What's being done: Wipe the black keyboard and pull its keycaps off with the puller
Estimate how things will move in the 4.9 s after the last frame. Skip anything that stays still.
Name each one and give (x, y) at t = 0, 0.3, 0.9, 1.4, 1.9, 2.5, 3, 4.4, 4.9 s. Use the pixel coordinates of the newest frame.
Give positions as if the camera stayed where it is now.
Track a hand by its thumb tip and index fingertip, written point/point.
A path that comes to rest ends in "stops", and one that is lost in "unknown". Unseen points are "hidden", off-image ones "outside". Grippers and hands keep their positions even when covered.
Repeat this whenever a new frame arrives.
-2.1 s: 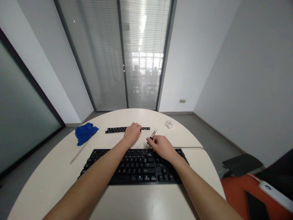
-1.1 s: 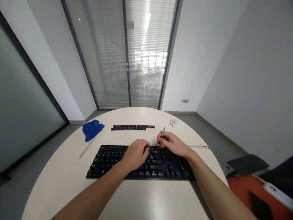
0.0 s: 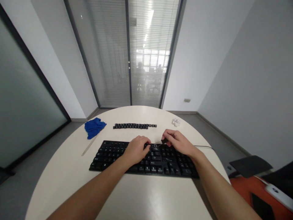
wire keycap puller with black handle: (164, 141) (165, 140) (167, 141) (166, 144) (166, 143) (167, 144) (167, 144) (155, 141) (158, 140)
right hand: (163, 134)/(163, 141) (164, 131)/(163, 140) (165, 130)/(164, 140) (162, 137)/(163, 145) (162, 138)/(162, 144) (162, 140)/(165, 145) (162, 141)/(164, 145) (150, 142)/(155, 147) (155, 137)/(157, 144)

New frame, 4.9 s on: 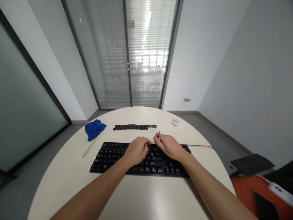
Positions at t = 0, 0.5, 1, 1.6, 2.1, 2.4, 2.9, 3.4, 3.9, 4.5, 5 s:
wire keycap puller with black handle: (157, 141) (159, 140) (162, 140) (161, 140) (160, 139) (161, 138) (165, 136) stops
wide black keycap: hidden hidden hidden hidden (154, 145) (155, 144) (152, 141) (154, 130) stops
left hand: (146, 145)/(151, 146) (154, 150)/(154, 147) (155, 151)/(155, 149) (154, 150)/(154, 147) (152, 147)/(152, 145) (150, 146)/(150, 145) (147, 142)/(148, 141) (151, 132)/(152, 130) (150, 129)/(150, 128) stops
right hand: (154, 138)/(157, 145) (156, 136)/(158, 144) (159, 133)/(160, 140) (157, 134)/(158, 140) (155, 135)/(158, 142) (158, 132)/(160, 138) (163, 129)/(163, 135) stops

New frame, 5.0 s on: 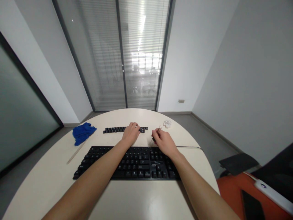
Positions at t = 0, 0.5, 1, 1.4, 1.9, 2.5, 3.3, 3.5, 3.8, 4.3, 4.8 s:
wire keycap puller with black handle: (154, 137) (155, 137) (155, 137) (155, 138) (156, 139) (148, 145) (146, 145) (147, 145) (148, 144) (145, 144) (145, 145)
black keyboard: (133, 163) (133, 163) (133, 163) (133, 163) (133, 163) (125, 164) stops
left hand: (140, 132)/(140, 130) (138, 132)/(139, 130) (140, 133)/(141, 129) (140, 132)/(141, 130) (144, 138)/(144, 135) (135, 151)/(138, 147) (142, 155)/(143, 153) (143, 156)/(144, 153) (144, 156)/(143, 152) (142, 156)/(143, 152) (140, 156)/(143, 146)
right hand: (153, 130)/(152, 137) (153, 130)/(153, 137) (153, 130)/(152, 137) (153, 131)/(152, 137) (153, 131)/(153, 139) (144, 142)/(145, 146) (142, 142)/(144, 148) (143, 141)/(145, 147) (144, 140)/(147, 146) (142, 143)/(143, 148) (140, 143)/(141, 147)

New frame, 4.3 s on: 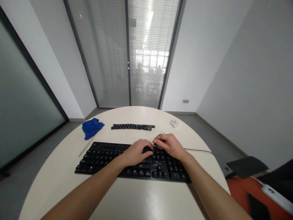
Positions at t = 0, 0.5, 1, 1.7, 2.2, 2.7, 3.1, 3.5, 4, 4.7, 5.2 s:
wire keycap puller with black handle: (157, 142) (156, 143) (157, 140) (157, 141) (160, 139) (168, 135) (168, 135) (168, 135) (168, 135) (163, 141) (161, 142)
small black keycap: hidden (151, 146) (152, 146) (150, 142) (149, 139) hidden hidden hidden hidden hidden (154, 129)
left hand: (152, 153)/(153, 150) (150, 153)/(154, 144) (151, 152)/(153, 146) (153, 152)/(155, 152) (150, 141)/(151, 140) (156, 131)/(157, 130) (156, 130)/(156, 129) (155, 131)/(156, 129) (155, 131)/(156, 129) (153, 133)/(155, 129) (153, 146)/(157, 146)
right hand: (153, 140)/(154, 145) (152, 141)/(152, 145) (154, 136)/(156, 143) (154, 136)/(157, 144) (157, 134)/(161, 142) (166, 129)/(168, 138) (166, 128)/(169, 138) (166, 128)/(169, 138) (166, 128)/(168, 137) (160, 137)/(163, 144) (157, 141)/(161, 147)

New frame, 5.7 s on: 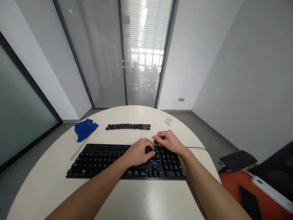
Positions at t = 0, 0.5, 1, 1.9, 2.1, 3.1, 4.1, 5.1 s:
wire keycap puller with black handle: (156, 141) (156, 139) (156, 139) (158, 139) (159, 138) (162, 138) (162, 139) (158, 140)
small black keycap: hidden hidden (154, 145) (155, 146) (153, 141) (154, 130) (152, 129) (151, 129)
left hand: (154, 153)/(154, 150) (152, 149)/(153, 146) (151, 151)/(154, 142) (155, 149)/(157, 147) (151, 143)/(153, 141) (153, 130)/(154, 129) (152, 130)/(152, 128) (152, 148)/(155, 147)
right hand: (153, 137)/(157, 144) (154, 136)/(157, 142) (153, 135)/(157, 142) (154, 133)/(158, 141) (156, 132)/(160, 140) (159, 132)/(165, 140) (158, 133)/(165, 141) (155, 141)/(165, 145)

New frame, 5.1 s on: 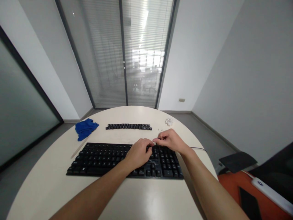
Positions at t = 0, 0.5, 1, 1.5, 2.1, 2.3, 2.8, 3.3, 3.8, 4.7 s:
left hand: (151, 148)/(154, 147) (151, 147)/(153, 146) (156, 153)/(156, 150) (153, 152)/(157, 150) (156, 152)/(157, 150) (156, 152)/(157, 150) (156, 152)/(157, 151) (155, 151)/(154, 146) (156, 151)/(155, 149) (152, 149)/(154, 141)
right hand: (154, 141)/(164, 145) (152, 144)/(162, 147) (154, 138)/(161, 144) (152, 144)/(160, 147) (153, 138)/(159, 144) (153, 138)/(159, 144) (153, 136)/(159, 144) (153, 135)/(155, 143) (153, 135)/(155, 142) (154, 134)/(154, 138)

